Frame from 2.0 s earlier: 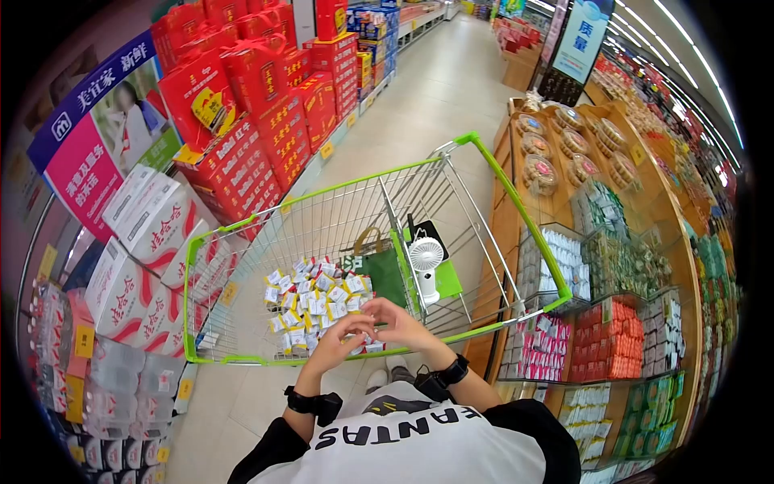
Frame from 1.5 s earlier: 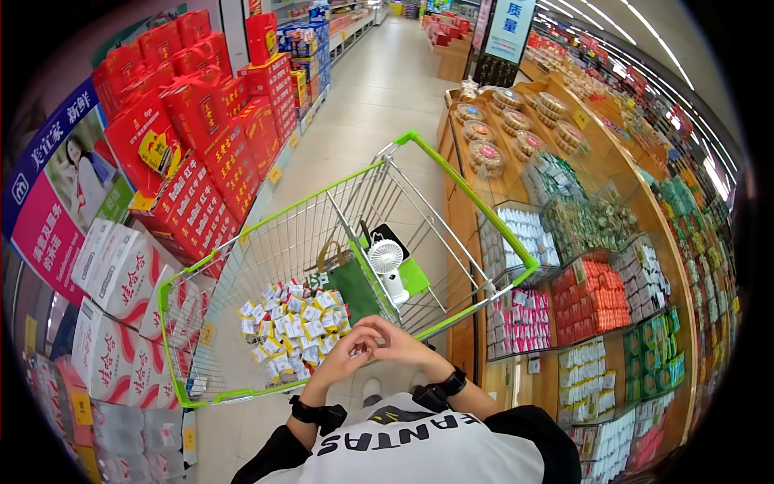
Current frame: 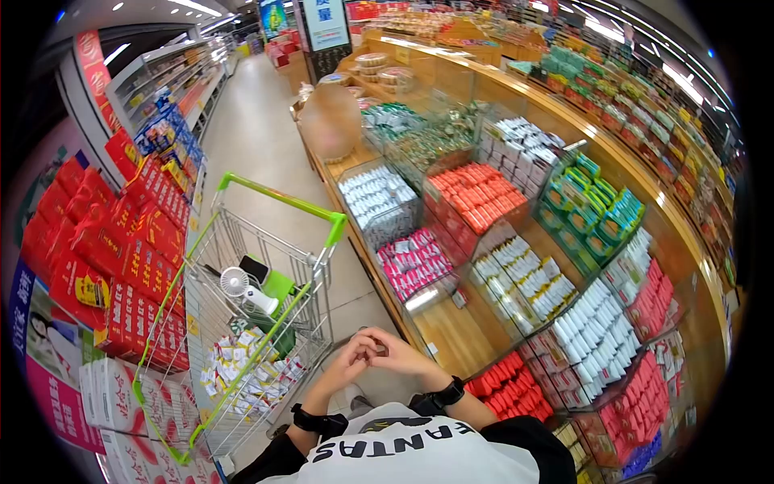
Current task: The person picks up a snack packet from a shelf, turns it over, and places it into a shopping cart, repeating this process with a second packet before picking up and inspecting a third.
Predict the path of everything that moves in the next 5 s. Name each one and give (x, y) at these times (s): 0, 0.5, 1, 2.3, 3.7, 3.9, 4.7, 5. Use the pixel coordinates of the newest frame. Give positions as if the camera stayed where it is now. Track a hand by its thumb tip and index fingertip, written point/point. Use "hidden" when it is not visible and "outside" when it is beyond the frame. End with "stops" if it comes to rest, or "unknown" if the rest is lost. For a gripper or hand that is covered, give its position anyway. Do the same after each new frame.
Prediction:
left hand: (367, 360)/(374, 345) (441, 352)/(456, 341) (481, 326)/(496, 318) (541, 281)/(543, 284) (525, 313)/(523, 310) stops
right hand: (370, 358)/(357, 336) (444, 352)/(439, 327) (483, 328)/(486, 302) (548, 287)/(547, 287) (539, 296)/(540, 305) stops

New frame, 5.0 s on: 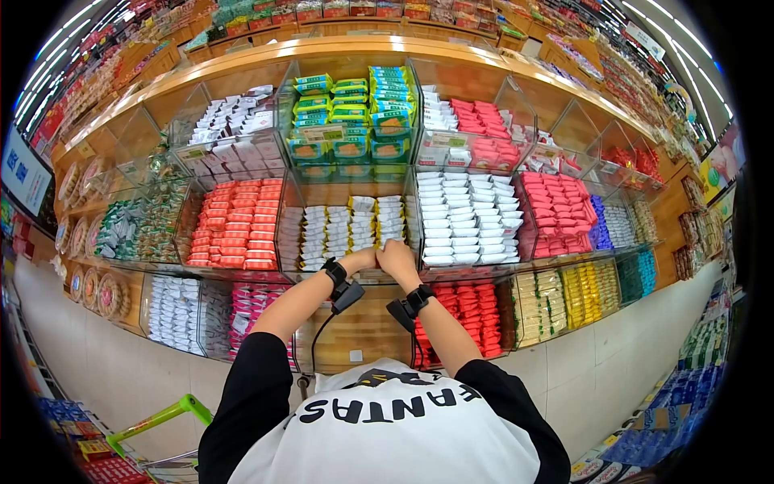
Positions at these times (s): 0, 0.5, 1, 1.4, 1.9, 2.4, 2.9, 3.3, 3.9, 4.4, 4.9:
left hand: (383, 264)/(380, 262) (383, 262)/(379, 262) (383, 264)/(382, 262) (382, 264)/(380, 260) (383, 263)/(377, 258) (377, 259)/(375, 259) (371, 255)/(367, 255) (370, 252)/(365, 252) (374, 240)/(372, 240) (369, 245)/(370, 227) (367, 243)/(365, 230)
right hand: (378, 248)/(388, 250) (378, 249)/(388, 251) (378, 248)/(388, 251) (378, 248)/(387, 251) (379, 245)/(388, 247) (383, 241)/(386, 242) (376, 248)/(378, 252) (373, 251)/(375, 255) (369, 258)/(375, 246) (372, 244)/(383, 225) (372, 246)/(380, 229)

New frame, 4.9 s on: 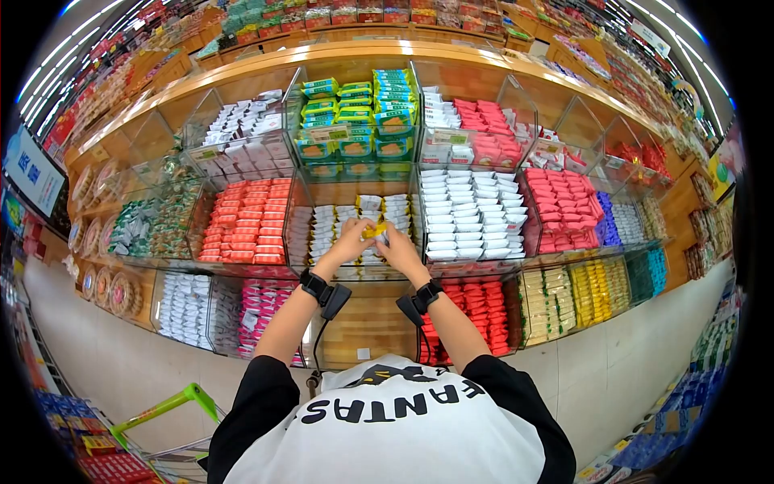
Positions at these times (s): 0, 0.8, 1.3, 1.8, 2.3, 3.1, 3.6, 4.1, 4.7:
small stack of yellow-and-white snack packets: (376, 234) (376, 244) (372, 281) (372, 287) (373, 306) (398, 329) (381, 369) (370, 395) (317, 450)
left hand: (373, 239)/(371, 226) (374, 244)/(369, 239) (378, 275)/(373, 269) (366, 298)/(357, 268) (368, 316)/(363, 296) (392, 334)/(384, 311) (375, 373)/(365, 355) (362, 396)/(349, 383) (311, 450)/(299, 436)
right hand: (377, 241)/(385, 226) (373, 255)/(380, 230) (358, 296)/(374, 257) (363, 304)/(375, 268) (367, 324)/(376, 287) (410, 323)/(402, 311) (386, 359)/(375, 351) (370, 383)/(361, 375) (317, 446)/(300, 431)

